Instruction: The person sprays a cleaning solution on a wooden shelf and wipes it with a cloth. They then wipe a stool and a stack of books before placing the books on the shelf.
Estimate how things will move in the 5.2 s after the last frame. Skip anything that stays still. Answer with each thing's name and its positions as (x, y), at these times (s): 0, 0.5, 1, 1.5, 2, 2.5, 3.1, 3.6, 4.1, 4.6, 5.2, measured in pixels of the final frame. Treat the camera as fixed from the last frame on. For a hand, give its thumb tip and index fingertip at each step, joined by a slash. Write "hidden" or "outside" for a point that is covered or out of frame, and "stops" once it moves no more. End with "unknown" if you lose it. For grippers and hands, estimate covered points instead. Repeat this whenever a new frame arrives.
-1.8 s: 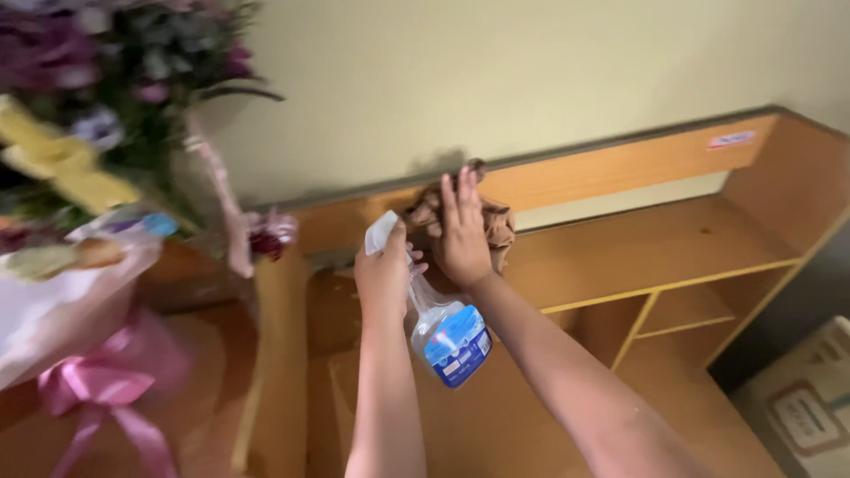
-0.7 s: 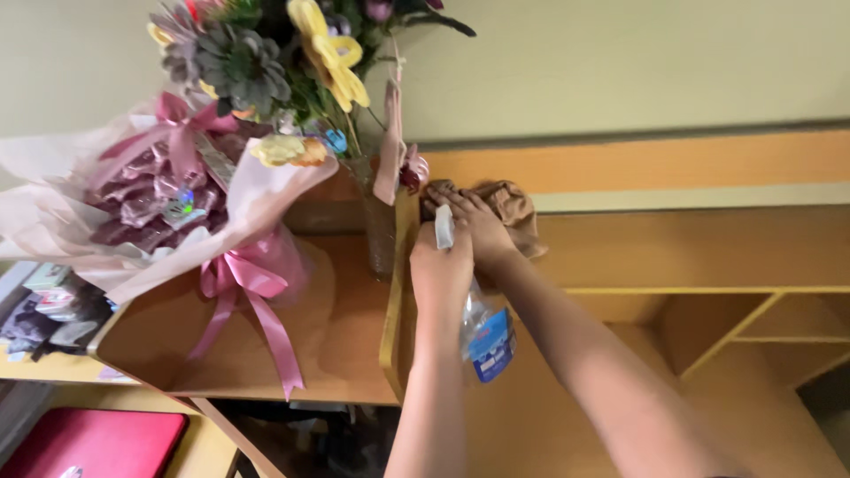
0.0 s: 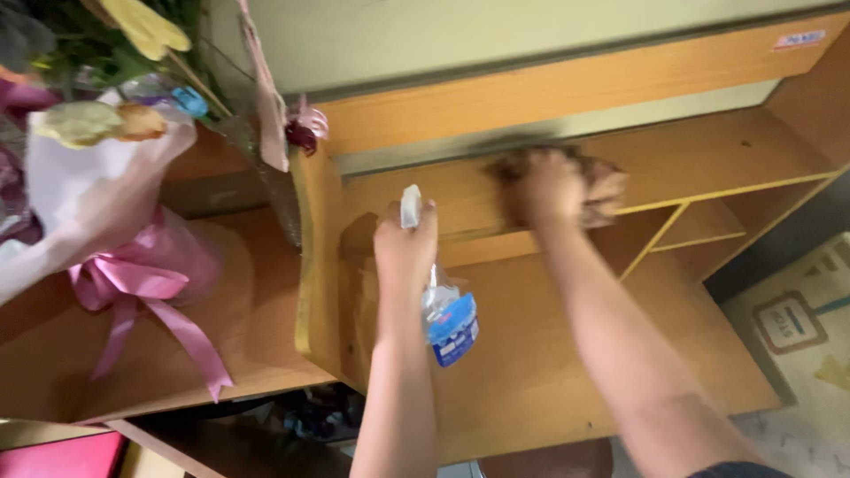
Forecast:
clear spray bottle with blue label: (446, 312) (533, 303) (660, 322) (620, 367) (560, 379) (484, 395) (450, 441) outside outside outside outside
brown cloth: (564, 186) (684, 167) (725, 241) (704, 295) (567, 327) (495, 280) (475, 302) (551, 382) (507, 429) (636, 407) (698, 406)
left hand: (428, 203)/(419, 211) (534, 199)/(520, 211) (681, 242)/(665, 244) (627, 308)/(614, 308) (551, 320)/(541, 323) (466, 336)/(457, 340) (437, 375)/(428, 382) (455, 400)/(443, 404) (481, 425)/(468, 430) (558, 418)/(543, 421) (581, 412)/(567, 413)
right hand: (497, 172)/(535, 162) (640, 160)/(653, 150) (716, 259)/(743, 230) (662, 297)/(688, 279) (558, 353)/(559, 325) (471, 301)/(481, 279) (455, 326)/(464, 301) (538, 395)/(545, 374) (486, 474)/(485, 439) (622, 426)/(626, 411) (674, 417)/(690, 402)

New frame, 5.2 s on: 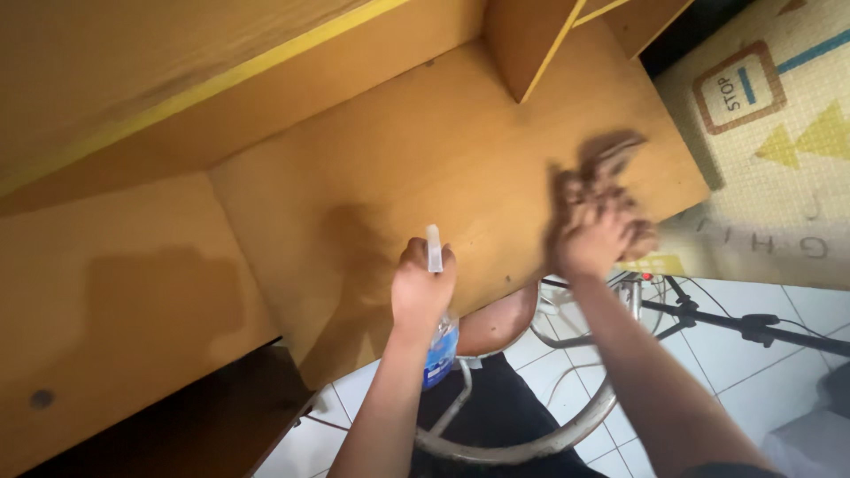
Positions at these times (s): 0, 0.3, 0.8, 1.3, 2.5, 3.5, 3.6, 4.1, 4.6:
clear spray bottle with blue label: (442, 344) (374, 373) (237, 454) outside outside outside outside outside (446, 472)
brown cloth: (602, 199) (465, 235) (316, 320) (485, 268) outside outside outside outside (569, 420)
round brown stool with white metal backrest: (498, 319) (498, 319) (498, 319) (498, 319) (489, 335) (507, 379) stops
left hand: (447, 249)/(431, 253) (377, 272)/(362, 278) (242, 341)/(232, 347) (254, 388)/(244, 385) outside outside/(481, 471) (494, 472)/(477, 460) (495, 457)/(485, 446) (484, 417)/(478, 401)
right hand: (573, 219)/(594, 196) (431, 260)/(444, 232) (297, 387)/(279, 358) (476, 292)/(473, 261) outside outside outside outside/(581, 477) (534, 417)/(564, 404)

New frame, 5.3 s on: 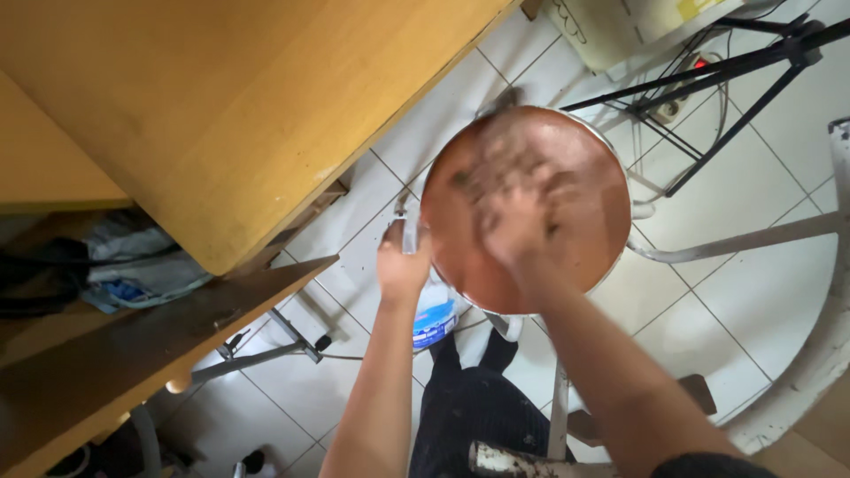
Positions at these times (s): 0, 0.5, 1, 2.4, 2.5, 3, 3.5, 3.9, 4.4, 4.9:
clear spray bottle with blue label: (430, 309) (433, 305) (423, 293) (417, 212) (416, 211) (419, 283) (450, 393) outside outside outside
brown cloth: (511, 179) (583, 233) (553, 199) (477, 186) (462, 227) (504, 169) (573, 352) (747, 420) outside outside
round brown stool with white metal backrest: (526, 211) (526, 211) (526, 211) (526, 211) (526, 211) (526, 211) (526, 211) (511, 237) (493, 233) (495, 236)
left hand: (424, 226)/(414, 223) (428, 228)/(416, 221) (427, 215)/(408, 205) (430, 207)/(411, 196) (430, 210)/(411, 198) (427, 213)/(411, 202) (494, 334)/(475, 310) outside/(536, 454) outside outside
right hand: (489, 216)/(487, 201) (530, 243)/(556, 212) (534, 208)/(555, 169) (468, 207)/(488, 187) (444, 250)/(453, 222) (476, 204)/(489, 173) (577, 394)/(548, 339) (745, 440)/(766, 408) outside outside

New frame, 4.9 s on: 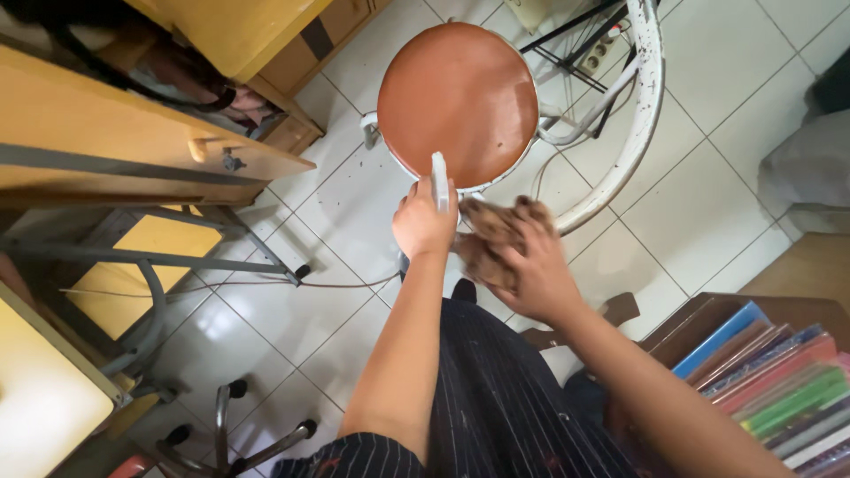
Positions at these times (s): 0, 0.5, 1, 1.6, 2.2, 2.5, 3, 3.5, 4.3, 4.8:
clear spray bottle with blue label: (440, 185) (429, 180) (443, 170) (422, 212) (412, 203) (420, 206) (440, 193) (429, 187) (375, 243) (419, 188)
brown cloth: (497, 239) (476, 231) (480, 213) (553, 237) (614, 100) (615, 55) (631, 141) (506, 229) (448, 163) (443, 126)
round brown stool with white metal backrest: (457, 106) (442, 109) (453, 99) (461, 132) (461, 120) (472, 122) (483, 112) (464, 115) (491, 103) (491, 103)
left hand: (450, 184)/(431, 186) (441, 180)/(423, 178) (452, 168)/(434, 169) (434, 211)/(414, 207) (424, 204)/(405, 205) (430, 204)/(409, 202) (451, 194)/(433, 195) (440, 185)/(423, 183) (376, 192)/(361, 184) (408, 133)/(392, 138)
right hand: (490, 285)/(494, 241) (487, 258)/(481, 216) (464, 242)/(465, 211) (552, 251)/(537, 240) (623, 134)/(608, 124) (636, 83)/(609, 57) (619, 181)/(617, 170) (500, 250)/(498, 237) (441, 173)/(458, 158) (458, 162)/(429, 145)

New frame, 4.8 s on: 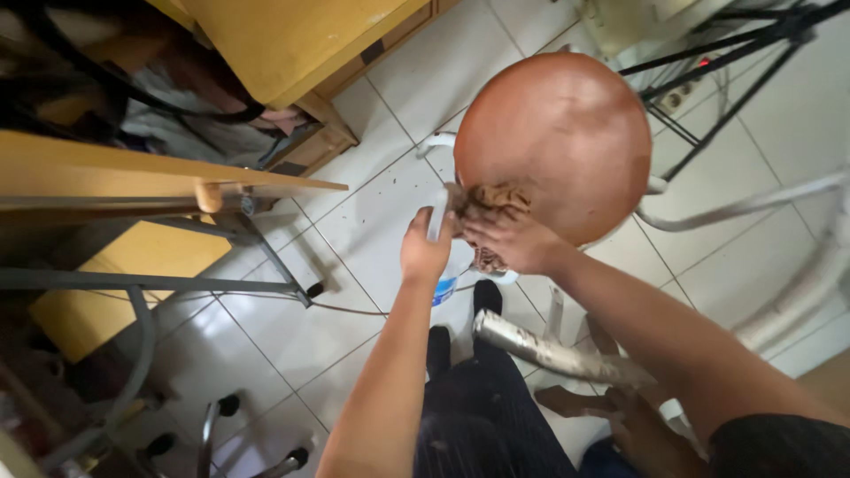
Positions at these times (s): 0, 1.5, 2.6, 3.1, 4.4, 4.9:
clear spray bottle with blue label: (445, 276) (504, 171) (336, 314) (109, 282) (293, 42) outside
brown cloth: (491, 215) (568, 83) (440, 254) (151, 49) outside outside
wooden cabinet door with dark stripe: (126, 186) (126, 186) (126, 186) outside outside outside
left hand: (451, 215)/(431, 209) (533, 119)/(511, 121) (342, 228)/(336, 214) (89, 178)/(101, 152) outside outside
right hand: (496, 258)/(470, 231) (535, 116)/(534, 81) (475, 201)/(459, 192) (172, 104)/(131, 50) outside outside

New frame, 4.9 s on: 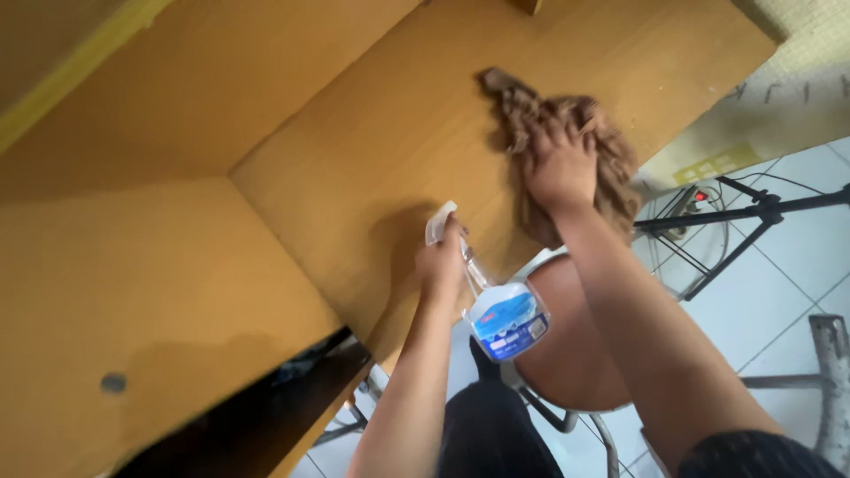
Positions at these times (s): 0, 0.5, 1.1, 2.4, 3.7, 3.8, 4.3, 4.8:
clear spray bottle with blue label: (502, 313) (541, 273) (527, 294) outside outside outside outside outside
brown cloth: (568, 153) (729, 64) (644, 104) outside outside outside outside outside
left hand: (454, 217)/(465, 234) (504, 163)/(508, 177) (506, 186)/(508, 195) outside outside outside outside outside
right hand: (524, 151)/(531, 115) (697, 51)/(729, 19) (593, 88)/(613, 50) outside outside outside outside outside

